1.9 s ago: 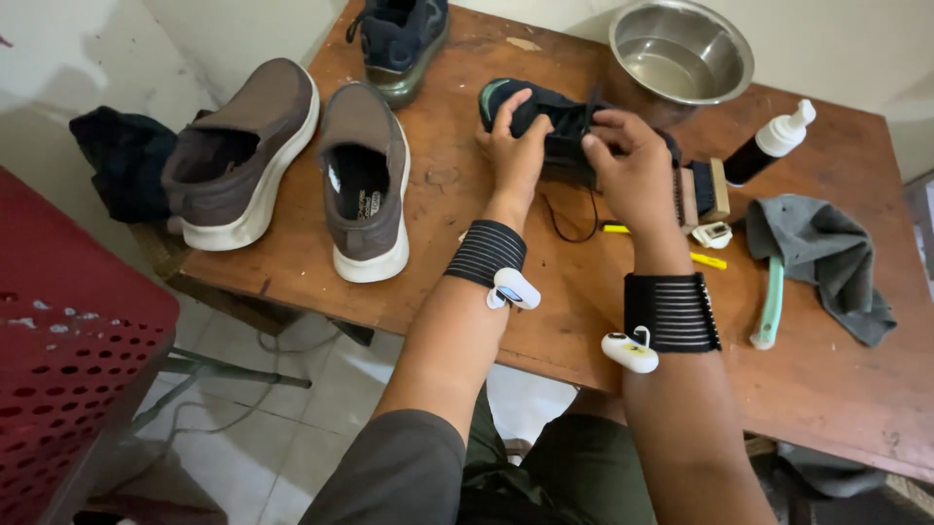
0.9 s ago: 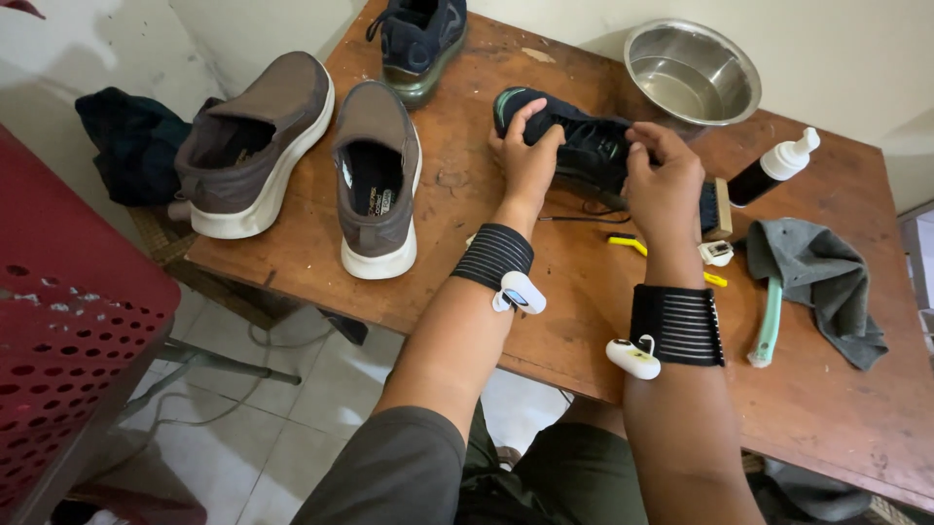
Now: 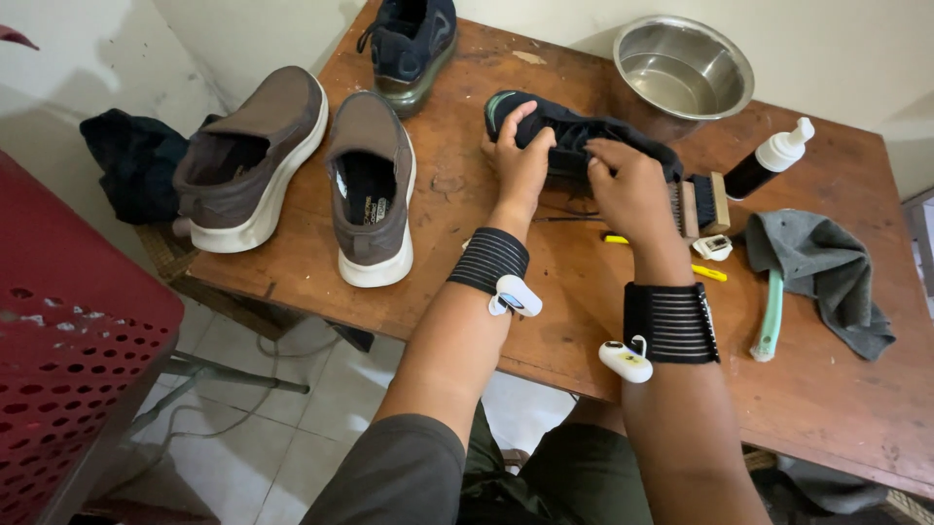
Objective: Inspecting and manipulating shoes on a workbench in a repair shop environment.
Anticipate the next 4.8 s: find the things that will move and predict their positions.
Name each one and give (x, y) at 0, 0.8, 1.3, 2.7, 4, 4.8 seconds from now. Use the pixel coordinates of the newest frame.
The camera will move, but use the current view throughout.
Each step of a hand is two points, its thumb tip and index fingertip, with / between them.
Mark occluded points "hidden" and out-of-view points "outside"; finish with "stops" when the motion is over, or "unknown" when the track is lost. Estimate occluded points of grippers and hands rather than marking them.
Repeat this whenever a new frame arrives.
black shoelace: (581, 209) (579, 206) (578, 202) (552, 203) (555, 204) (564, 207)
right hand: (597, 161)/(584, 146) (586, 160)/(591, 153) (572, 169)/(571, 179) (557, 174)/(557, 184) (589, 150)/(584, 156) (590, 149)/(574, 169)

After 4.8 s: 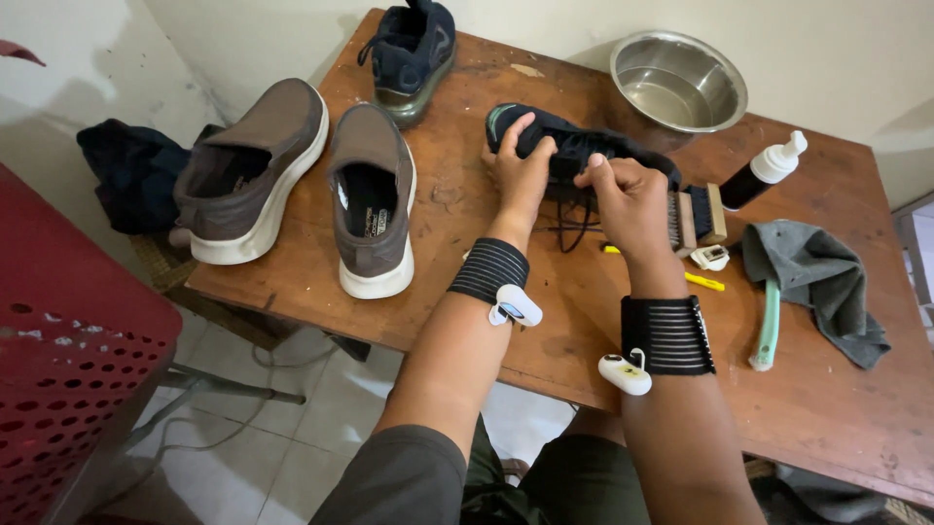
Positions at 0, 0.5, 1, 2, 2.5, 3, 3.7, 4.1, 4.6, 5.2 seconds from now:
black shoelace: (574, 216) (583, 209) (582, 214) (695, 181) stops
left hand: (555, 144)/(530, 118) (558, 144)/(530, 119) (560, 144)/(529, 119) (549, 132)/(525, 116) (599, 159)/(582, 171) (731, 260)/(675, 228) (723, 250)/(647, 196) (736, 247)/(663, 207) (654, 146)/(622, 169) (506, 121)/(516, 141)
right hand: (591, 158)/(575, 178) (592, 168)/(598, 143) (576, 165)/(582, 136) (619, 116)/(612, 121) (644, 108)/(639, 103) (642, 113)/(637, 110) (644, 124)/(636, 118) (647, 118)/(640, 113) (655, 114)/(649, 111) (664, 117)/(658, 117)

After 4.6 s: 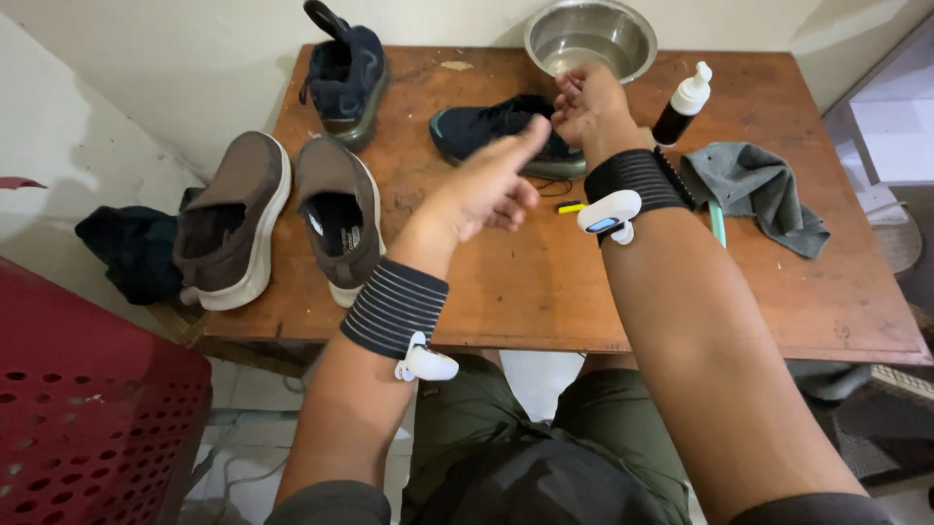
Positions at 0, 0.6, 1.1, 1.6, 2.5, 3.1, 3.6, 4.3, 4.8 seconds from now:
black sneaker with green logo: (504, 131) (504, 131) (504, 131) (504, 131) (504, 131) (526, 139) (522, 139) (516, 139) (513, 136)
black shoelace: (552, 185) (552, 185) (552, 185) (552, 185) (552, 185) (517, 172) (512, 174) stops
left hand: (541, 119)/(542, 138) (444, 116)/(461, 131) (445, 139)/(463, 150) (441, 143)/(461, 163) (517, 83)/(513, 101) (523, 110)/(506, 115) (514, 111)/(504, 118) (486, 119)/(474, 122) (488, 96)/(488, 107)
right hand: (571, 77)/(564, 76) (578, 78)/(573, 79) (587, 75)/(584, 80) (585, 75)/(576, 83) (549, 89)/(545, 92) (528, 105)/(533, 107) (529, 103)/(531, 108) (529, 101)/(541, 110) (536, 93)/(546, 101)

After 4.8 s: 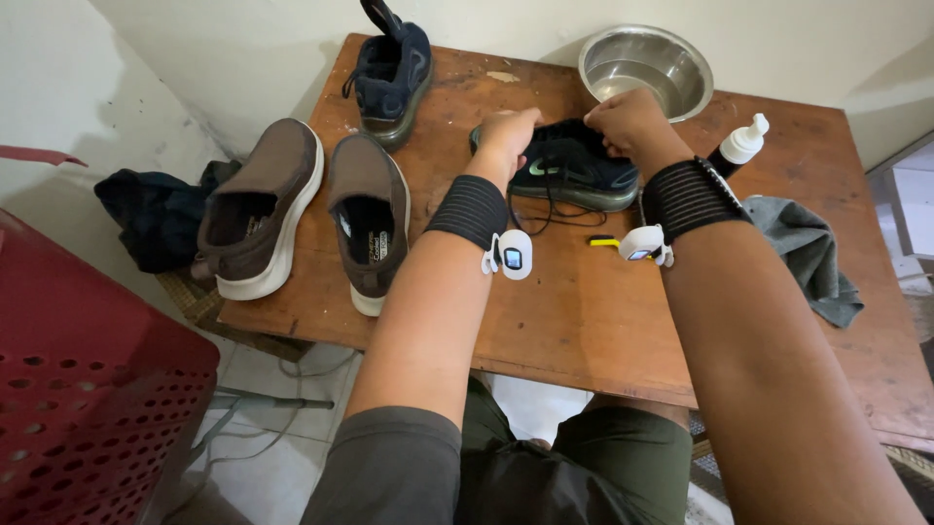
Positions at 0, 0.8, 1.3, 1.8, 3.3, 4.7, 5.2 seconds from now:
black sneaker with green logo: (563, 163) (567, 168) (565, 167) (560, 170) (566, 176) (556, 182) (557, 174)
left hand: (537, 114)/(534, 124) (560, 141)/(541, 131) (538, 117)/(524, 129) (543, 132)/(546, 132) (534, 126)/(533, 124) (535, 162)/(537, 163) (516, 128)/(519, 126)
right hand: (584, 116)/(594, 126) (569, 136)/(573, 142) (578, 146)/(575, 148) (577, 154)/(574, 155) (569, 148)/(565, 153) (567, 156)/(568, 162) (563, 147)/(564, 153)

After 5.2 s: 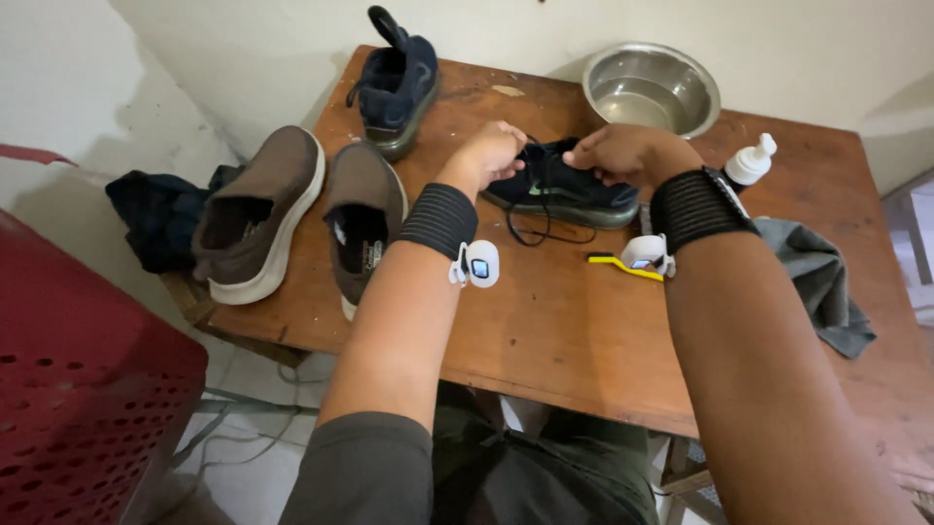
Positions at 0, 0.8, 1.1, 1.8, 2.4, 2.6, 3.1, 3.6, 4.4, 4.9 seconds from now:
left hand: (522, 138)/(526, 136) (533, 142)/(536, 143) (540, 143)/(543, 141) (549, 148)/(552, 147) (530, 121)/(538, 116) (539, 138)/(551, 118) (548, 142)/(553, 135) (547, 142)/(552, 135) (564, 135)/(559, 153) (555, 121)/(546, 145)
right hand: (568, 157)/(569, 163) (569, 157)/(577, 165) (559, 149)/(570, 162) (561, 149)/(581, 167) (567, 151)/(573, 164) (566, 151)/(573, 163) (565, 155)/(571, 152) (574, 177)/(572, 174) (575, 185)/(575, 181) (576, 183)/(576, 183)

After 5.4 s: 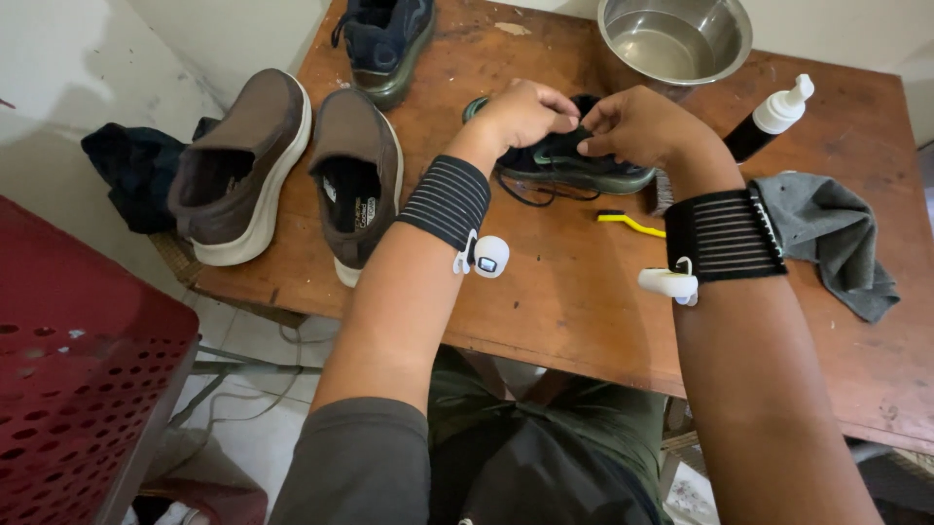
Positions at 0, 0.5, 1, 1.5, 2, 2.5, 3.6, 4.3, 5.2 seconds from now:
black shoelace: (543, 187) (552, 130) (533, 124) (540, 213) (540, 210) (540, 210) (538, 199) stops
left hand: (579, 120)/(577, 116) (547, 36)/(542, 52) outside/(535, 33) (566, 89)/(572, 94) (548, 118)/(570, 119) (560, 121)/(566, 126) (553, 115)/(576, 106) (547, 124)/(550, 123) (565, 122)/(565, 120)
right hand: (579, 150)/(580, 140) (580, 154)/(582, 145) (580, 154)/(586, 131) (579, 154)/(577, 138) (592, 147)/(597, 143) (582, 147)/(569, 113) (581, 147)/(578, 135) stops

